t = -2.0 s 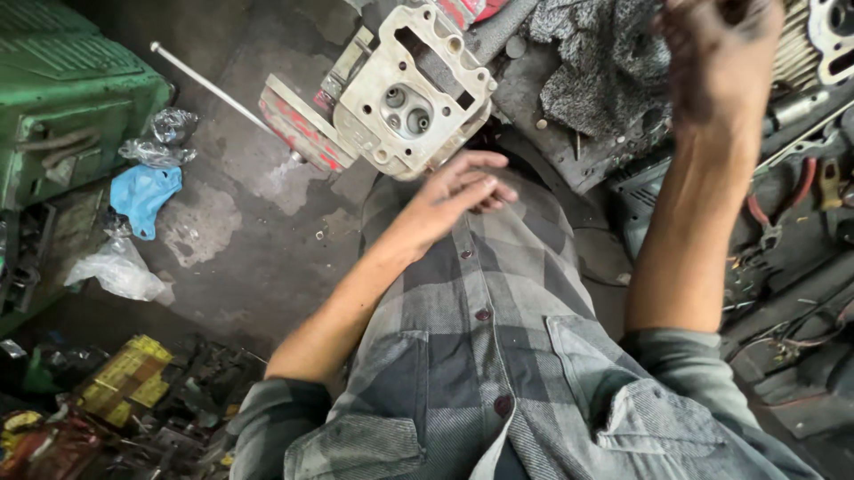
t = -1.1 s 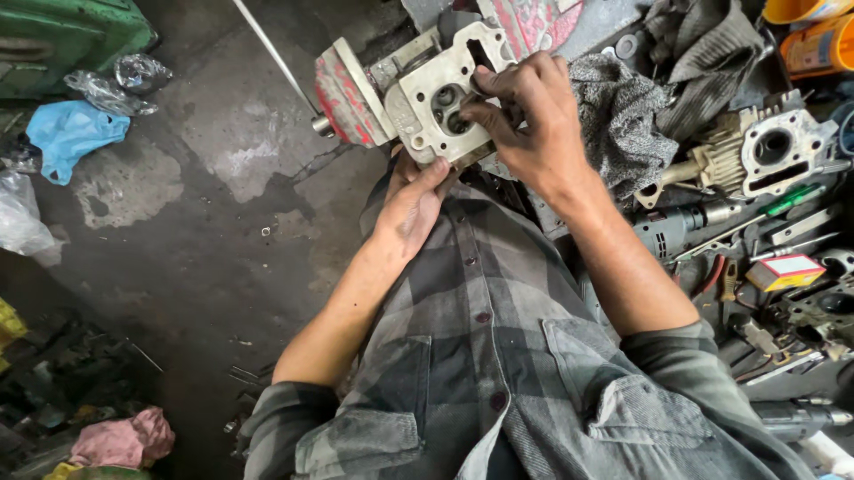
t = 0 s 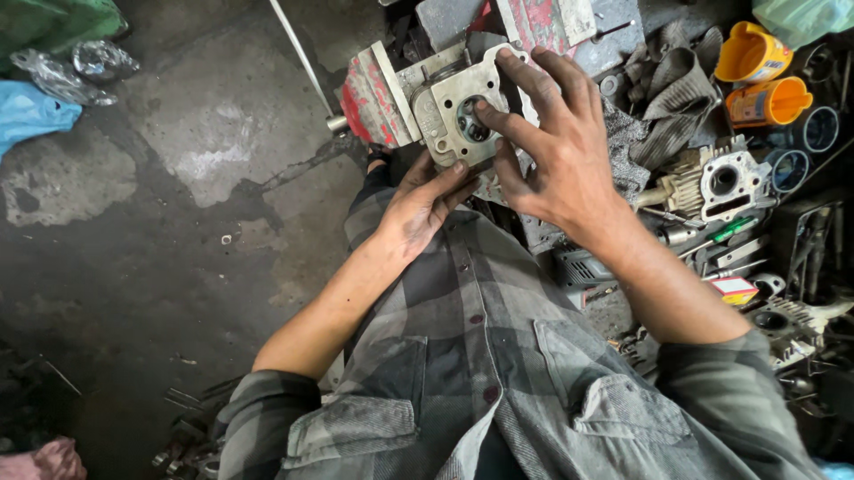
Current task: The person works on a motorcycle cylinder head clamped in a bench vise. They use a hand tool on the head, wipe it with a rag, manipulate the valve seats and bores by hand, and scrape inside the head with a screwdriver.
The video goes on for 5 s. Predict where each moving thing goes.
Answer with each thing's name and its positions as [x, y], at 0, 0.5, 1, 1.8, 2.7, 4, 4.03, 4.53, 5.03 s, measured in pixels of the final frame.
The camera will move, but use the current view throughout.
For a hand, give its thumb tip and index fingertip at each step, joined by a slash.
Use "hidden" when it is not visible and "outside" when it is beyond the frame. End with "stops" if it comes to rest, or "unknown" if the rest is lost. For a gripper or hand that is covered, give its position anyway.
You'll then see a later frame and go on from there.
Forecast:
right hand: [506, 149]/[486, 115] [494, 155]/[488, 125] [487, 164]/[480, 124] [490, 161]/[482, 133] [480, 153]/[480, 132] [484, 147]/[489, 123] [483, 147]/[489, 121] [491, 159]/[488, 134] [488, 154]/[492, 133]

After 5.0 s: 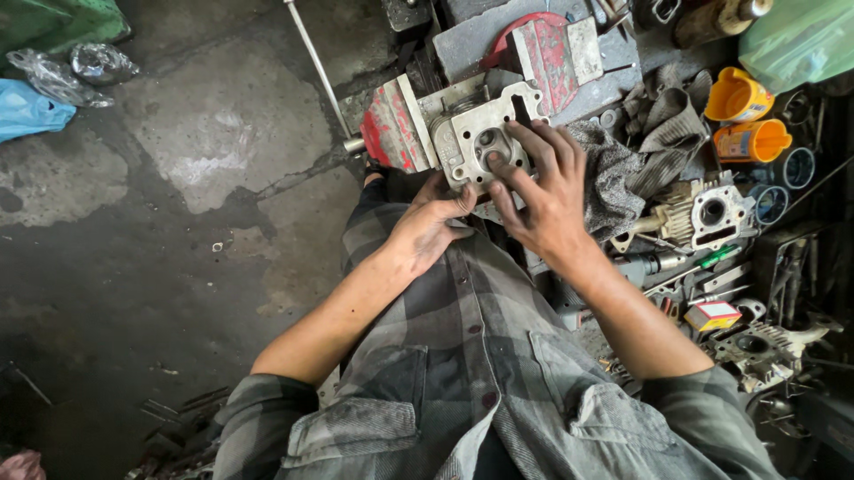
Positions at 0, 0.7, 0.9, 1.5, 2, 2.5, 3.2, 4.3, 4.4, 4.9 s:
speckled grey knit rag: [608, 173] [608, 173] [608, 173] [630, 193] [698, 273] [666, 231] [634, 214] [624, 173] [619, 157] [619, 157]
small engine valve: [495, 159] [563, 206] [581, 219] [635, 256] [598, 202] [593, 241] hidden hidden hidden [493, 153]
left hand: [473, 195]/[469, 168] [466, 204]/[462, 164] [467, 225]/[467, 189] [581, 184]/[565, 173] [570, 227]/[580, 198] [584, 190]/[592, 170] [557, 209]/[570, 182] [531, 184]/[548, 157] [508, 204]/[520, 186] [418, 220]/[426, 212]
right hand: [495, 178]/[500, 160] [639, 73]/[675, 53] [729, 120]/[730, 122] [616, 284]/[608, 275] [600, 257]/[601, 248] [579, 271]/[591, 273] [574, 269]/[576, 262] [606, 269]/[632, 246] [606, 243]/[640, 215] [496, 141]/[515, 135]

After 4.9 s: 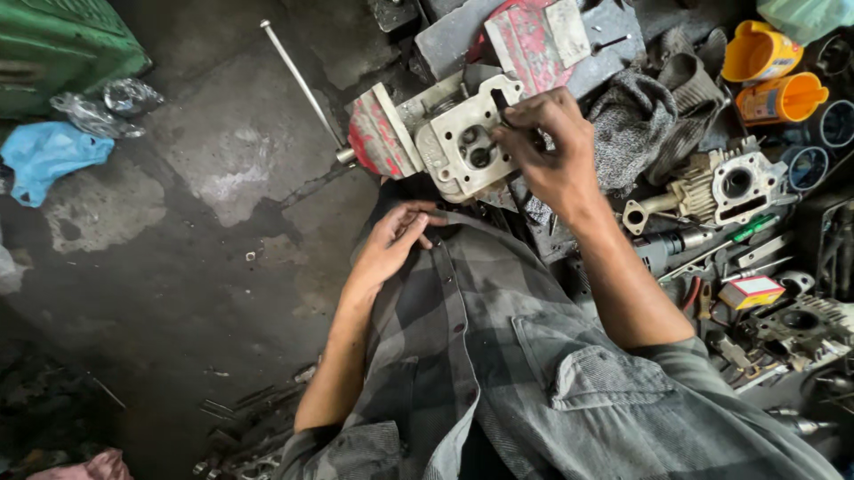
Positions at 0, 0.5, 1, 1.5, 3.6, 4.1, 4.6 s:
small engine valve: [491, 144] [485, 159] [483, 161] [484, 156] hidden hidden hidden
left hand: [426, 218]/[435, 208] [469, 199]/[482, 169] [469, 192]/[468, 161] [467, 185]/[464, 161] [461, 179]/[458, 151] [382, 185]/[396, 171] [296, 124]/[305, 74]
right hand: [493, 132]/[511, 123] [512, 179]/[496, 153] [501, 189]/[487, 160] [490, 183]/[488, 155] unknown

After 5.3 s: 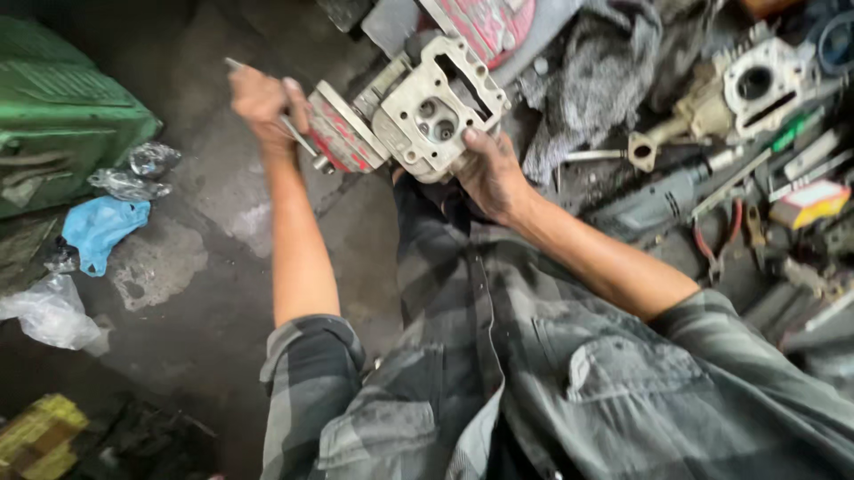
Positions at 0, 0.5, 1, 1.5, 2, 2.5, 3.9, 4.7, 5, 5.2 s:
silver motorcycle cylinder head: [440, 109] [452, 140] [525, 198] [510, 213] [466, 150] [449, 123] [442, 119] [438, 125] [427, 117] [427, 116]
steel vise handle bar: [278, 115] [311, 218] [324, 181] hidden hidden hidden hidden [351, 201] [353, 193] [340, 178]
left hand: [291, 85]/[283, 93] [270, 233]/[311, 195] [321, 145]/[339, 161] [460, 218]/[464, 185] [443, 163]/[442, 139] [401, 193]/[413, 173] [442, 207]/[441, 207] [395, 187]/[376, 168] [361, 164]/[354, 153] [333, 154]/[338, 139]
right hand: [470, 132]/[451, 113] [475, 161]/[467, 129] [550, 187]/[525, 149] [463, 148]/[456, 147] [505, 150]/[487, 118] [482, 119]/[473, 101] [476, 122]/[473, 98] [497, 163]/[502, 141] [499, 187]/[503, 165] [500, 196]/[506, 172]

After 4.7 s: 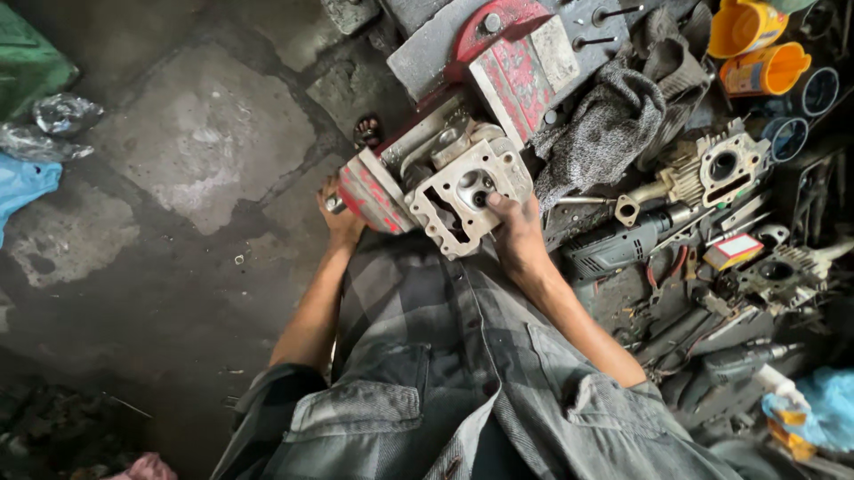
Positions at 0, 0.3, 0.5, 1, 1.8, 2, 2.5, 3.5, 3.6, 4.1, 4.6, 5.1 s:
silver motorcycle cylinder head: [470, 193] [465, 185] [464, 183] [466, 195] [451, 190] stops
speckled grey knit rag: [600, 133] [600, 133] [600, 133] [600, 133] [604, 221] [593, 272] [614, 286] [672, 285] [670, 281] [752, 355] [560, 304] [428, 368]
steel vise handle bar: [331, 204] [333, 198] [321, 183] [304, 167] hidden hidden hidden hidden hidden hidden hidden hidden
steel T-handle tool: [584, 200] [584, 200] [584, 200] [584, 200] [584, 200] [584, 200] [584, 200] [584, 200] [575, 200] [611, 362] [575, 413] outside
left hand: [374, 188]/[355, 166] [340, 161]/[332, 148] [310, 148]/[316, 133] [292, 125]/[287, 95] [424, 229]/[438, 209] [470, 233]/[487, 212] [580, 293]/[588, 282] [493, 157]/[494, 130] [501, 166]/[499, 140] [487, 297]/[486, 275] [487, 358]/[478, 339] [389, 394]/[396, 376]
right hand: [494, 197]/[495, 170] [495, 223]/[495, 193] [495, 231]/[495, 200] [498, 230]/[503, 194] [663, 238]/[656, 232] [668, 283]/[661, 265] [579, 326]/[641, 297] [657, 284]/[682, 274] [649, 279]/[680, 271] [751, 363]/[790, 365] [557, 347]/[547, 311] [428, 382]/[418, 347]

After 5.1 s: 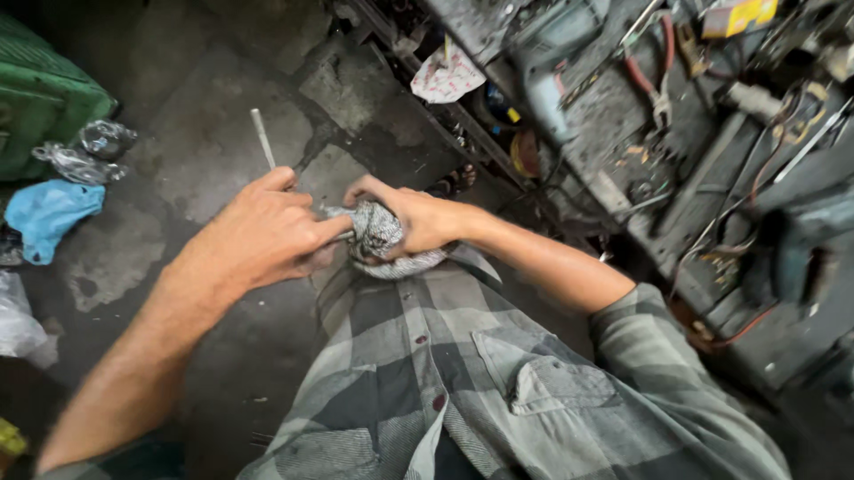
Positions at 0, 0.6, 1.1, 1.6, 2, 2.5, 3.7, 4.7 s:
speckled grey knit rag: [380, 236] [376, 276] [427, 188] [419, 180] hidden hidden hidden hidden
steel T-handle tool: [334, 229] [269, 340] [336, 217] [320, 230] [338, 230] [326, 202] [315, 232] [446, 81]
left hand: [327, 255]/[330, 227] [298, 341]/[319, 301] [317, 178]/[333, 186] [306, 211]/[315, 225] [321, 211]/[330, 225] [303, 151]/[316, 178] [297, 189]/[318, 212] [416, 36]/[415, 77]
right hand: [383, 256]/[365, 210] [356, 283]/[358, 261] [384, 219]/[385, 197] [432, 172]/[451, 146] [490, 119]/[494, 110] [363, 216]/[364, 208] [366, 240]/[373, 237] [454, 135]/[449, 132]

